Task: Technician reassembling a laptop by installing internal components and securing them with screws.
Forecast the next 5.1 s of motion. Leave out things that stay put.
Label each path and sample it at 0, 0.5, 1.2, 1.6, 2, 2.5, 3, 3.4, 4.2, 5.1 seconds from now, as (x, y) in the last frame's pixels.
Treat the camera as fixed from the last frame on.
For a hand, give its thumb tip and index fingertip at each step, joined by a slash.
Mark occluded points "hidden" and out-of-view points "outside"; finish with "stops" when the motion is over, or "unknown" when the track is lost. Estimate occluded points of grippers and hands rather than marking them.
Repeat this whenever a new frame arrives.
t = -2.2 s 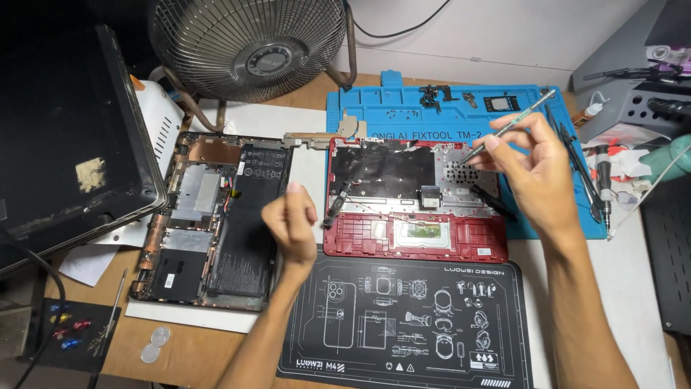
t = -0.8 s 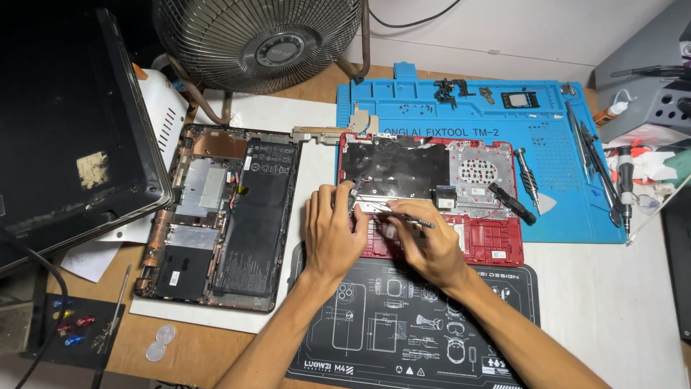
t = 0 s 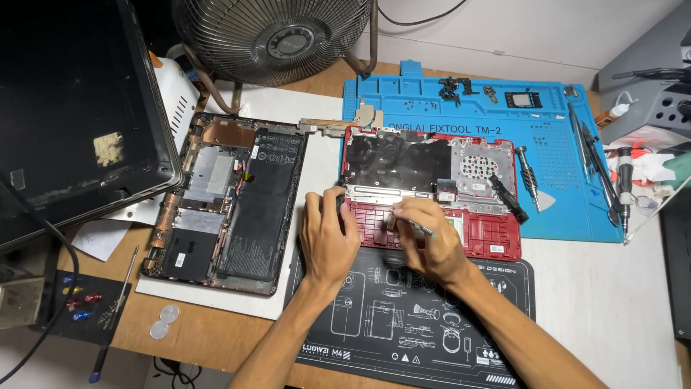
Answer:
slim metal precision knife tool: (410, 223) (364, 244) (375, 231) (393, 225) (398, 206) (406, 220) (412, 201) stops
black laptop speaker module: (341, 210) (327, 207) (338, 205) (346, 198) (354, 192) stops
left hand: (342, 209)/(345, 195) (334, 199)/(336, 189) (344, 203)/(345, 193) (356, 184)/(363, 175) (354, 191)/(360, 180) (352, 195)/(358, 180) stops
right hand: (401, 219)/(398, 214) (363, 243)/(370, 239) (373, 229)/(376, 225) (388, 226)/(382, 208) (399, 211)/(391, 198) (394, 211)/(390, 204) (405, 203)/(410, 197) (403, 203)/(406, 196) stops

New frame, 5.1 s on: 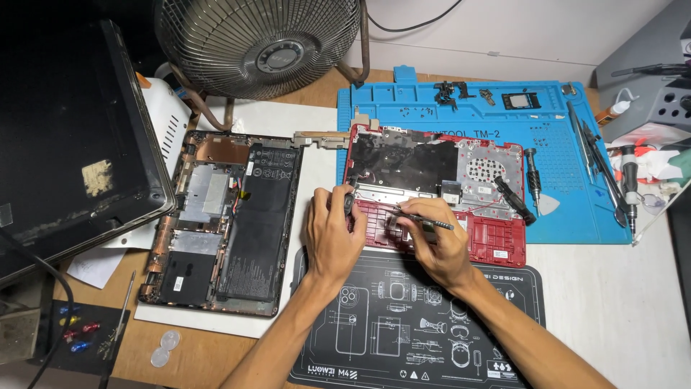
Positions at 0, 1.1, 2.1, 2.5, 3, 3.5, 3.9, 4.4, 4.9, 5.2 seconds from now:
left hand: (352, 208)/(352, 193) (349, 208)/(353, 192) (350, 210)/(349, 192) (349, 211)/(349, 193) (351, 212)/(351, 193) (353, 219)/(350, 200) (353, 218)/(346, 201) (353, 216)/(341, 211) stops

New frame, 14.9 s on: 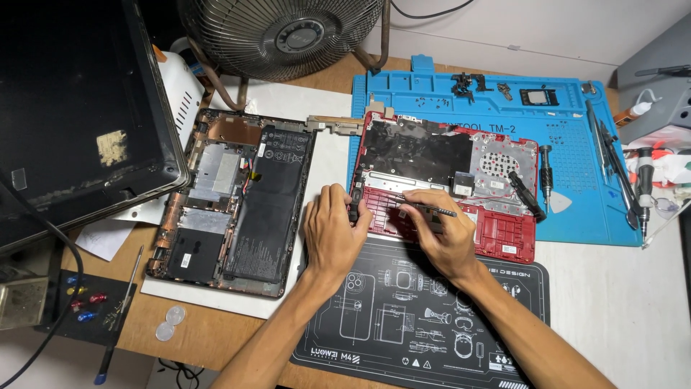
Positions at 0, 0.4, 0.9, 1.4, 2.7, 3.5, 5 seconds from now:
slim metal precision knife tool: (412, 203) (412, 202) (412, 203) (412, 203) (413, 205) (407, 214) (374, 197)
left hand: (361, 205)/(350, 205) (357, 198)/(355, 186) (354, 203)/(358, 184) (353, 206)/(359, 186) (340, 211)/(349, 196) (353, 225)/(350, 218) (348, 223)/(349, 220)
right hand: (405, 205)/(409, 201) (405, 205)/(409, 199) (405, 204)/(408, 199) (404, 204)/(409, 200) (405, 207)/(409, 204) (397, 215)/(398, 209) (375, 198)/(372, 194)

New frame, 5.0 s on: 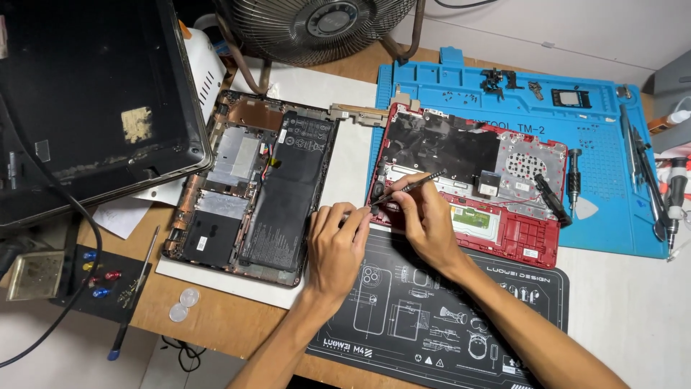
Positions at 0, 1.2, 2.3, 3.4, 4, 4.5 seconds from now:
slim metal precision knife tool: (396, 191) (398, 195) (402, 193) (405, 193) (415, 191) (462, 171)
left hand: (367, 216)/(368, 213) (369, 216)/(368, 214) (375, 219)/(375, 214) (374, 219)/(376, 214) (378, 215)/(381, 210) (397, 182)/(411, 176)
right hand: (397, 192)/(394, 188) (393, 198)/(389, 194) (398, 195)/(394, 192) (398, 195)/(394, 192) (410, 192)/(405, 188) (455, 175)/(453, 166)

